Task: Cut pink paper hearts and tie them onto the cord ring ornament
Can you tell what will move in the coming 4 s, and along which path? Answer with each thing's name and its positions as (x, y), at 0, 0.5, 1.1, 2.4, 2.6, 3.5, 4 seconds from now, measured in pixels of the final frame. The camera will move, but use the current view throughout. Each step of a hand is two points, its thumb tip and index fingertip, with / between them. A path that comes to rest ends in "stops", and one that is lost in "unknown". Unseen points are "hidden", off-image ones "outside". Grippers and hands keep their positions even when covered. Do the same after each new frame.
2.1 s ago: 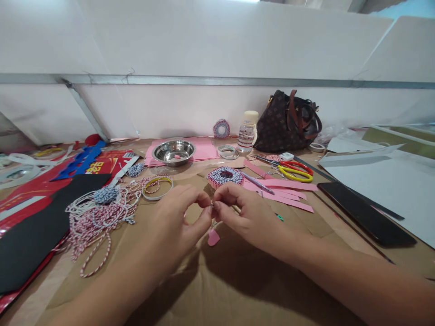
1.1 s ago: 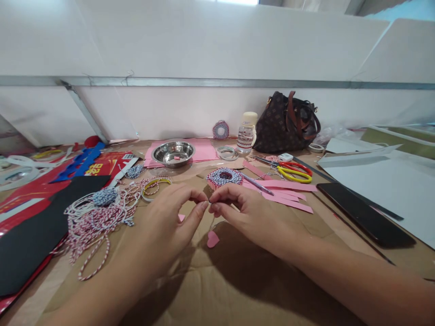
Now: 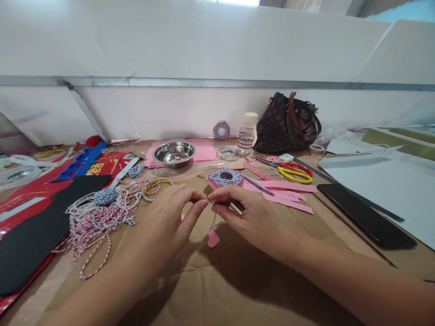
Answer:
left hand: (206, 201)/(203, 207) (200, 201)/(208, 196) (209, 204)/(209, 209) (200, 206)/(205, 204) (207, 208)/(209, 206) (207, 205)/(206, 212) (196, 205)/(207, 191)

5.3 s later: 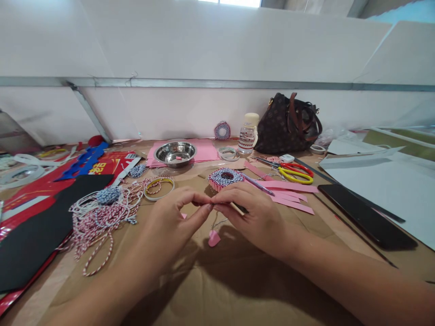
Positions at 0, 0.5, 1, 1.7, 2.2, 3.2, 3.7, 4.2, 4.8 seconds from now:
thin white and blue string: (215, 214) (215, 215) (217, 206) (217, 208) (214, 205) (214, 204) (215, 203) (213, 200) (215, 197)
left hand: (210, 204)/(213, 209) (211, 207)/(214, 212) (206, 203)/(208, 208) (206, 204)/(208, 209) (204, 201)/(204, 204) (201, 198)/(203, 203) (201, 199)/(202, 204) (197, 194)/(198, 200) (196, 192)/(196, 198)
right hand: (218, 205)/(212, 202) (218, 204)/(217, 206) (220, 200)/(215, 198) (215, 202)/(214, 209) (222, 203)/(212, 204) (219, 206)/(213, 206) (219, 194)/(211, 194) (218, 203)/(213, 205) (221, 193)/(217, 189)

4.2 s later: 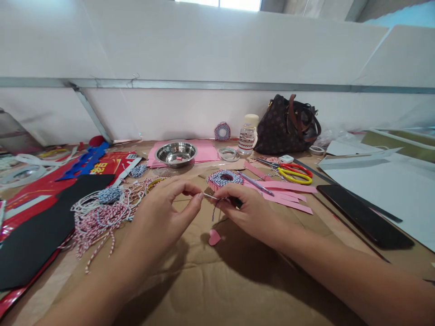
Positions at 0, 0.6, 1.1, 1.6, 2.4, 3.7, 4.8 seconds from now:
left hand: (198, 193)/(199, 199) (197, 191)/(197, 197) (196, 192)/(196, 196) (196, 190)/(197, 197) (195, 189)/(195, 195) (192, 187)/(192, 192) (186, 191)/(186, 195)
right hand: (218, 202)/(213, 205) (221, 192)/(218, 189) (217, 204)/(214, 208) (225, 185)/(219, 185) (219, 205)/(213, 208) (221, 193)/(218, 193) (222, 186)/(218, 187)

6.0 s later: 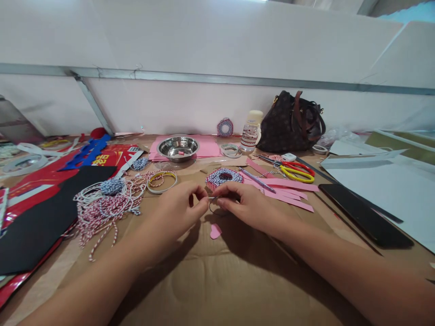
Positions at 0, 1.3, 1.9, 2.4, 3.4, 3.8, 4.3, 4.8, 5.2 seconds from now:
blue, white and pink cord ring ornament: (224, 178) (220, 180) (216, 184) (215, 183) (215, 191) (215, 187) (212, 190) (215, 191) (218, 188)
left hand: (208, 198)/(206, 204) (205, 194)/(203, 201) (201, 190)/(199, 197) (202, 190)/(200, 197) (204, 191)/(201, 198) (202, 192)/(200, 198) (200, 189)/(200, 196) (201, 190)/(200, 197) (208, 197)/(208, 205)
right hand: (220, 200)/(212, 199) (219, 201)/(212, 202) (220, 189)/(213, 182) (213, 202)/(204, 200) (219, 188)/(219, 182) (216, 200)/(207, 202) (215, 200)/(208, 188) (221, 188)/(216, 190) (227, 175)/(228, 180)

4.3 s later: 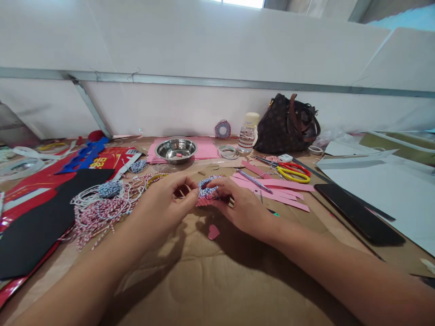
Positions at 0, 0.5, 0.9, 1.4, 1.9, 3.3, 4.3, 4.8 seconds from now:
blue, white and pink cord ring ornament: (209, 191) (211, 192) (214, 189) (217, 189) (203, 198) (198, 209) (206, 197) (198, 200)
thin white and blue string: (209, 199) (211, 198) (212, 196) (217, 196) (204, 207) hidden (213, 197) (205, 214)
left hand: (197, 190)/(197, 198) (198, 191)/(197, 199) (205, 198)/(205, 206) (206, 209)/(207, 218) (201, 197)/(200, 206) (211, 208)/(210, 217) (206, 200)/(208, 206) (202, 190)/(203, 198)
right hand: (212, 201)/(205, 189) (218, 189)/(213, 191) (224, 176)/(225, 181) (231, 167)/(232, 174) (211, 202)/(201, 188) (207, 200)/(194, 199) (218, 215)/(219, 214) (209, 211)/(203, 191)

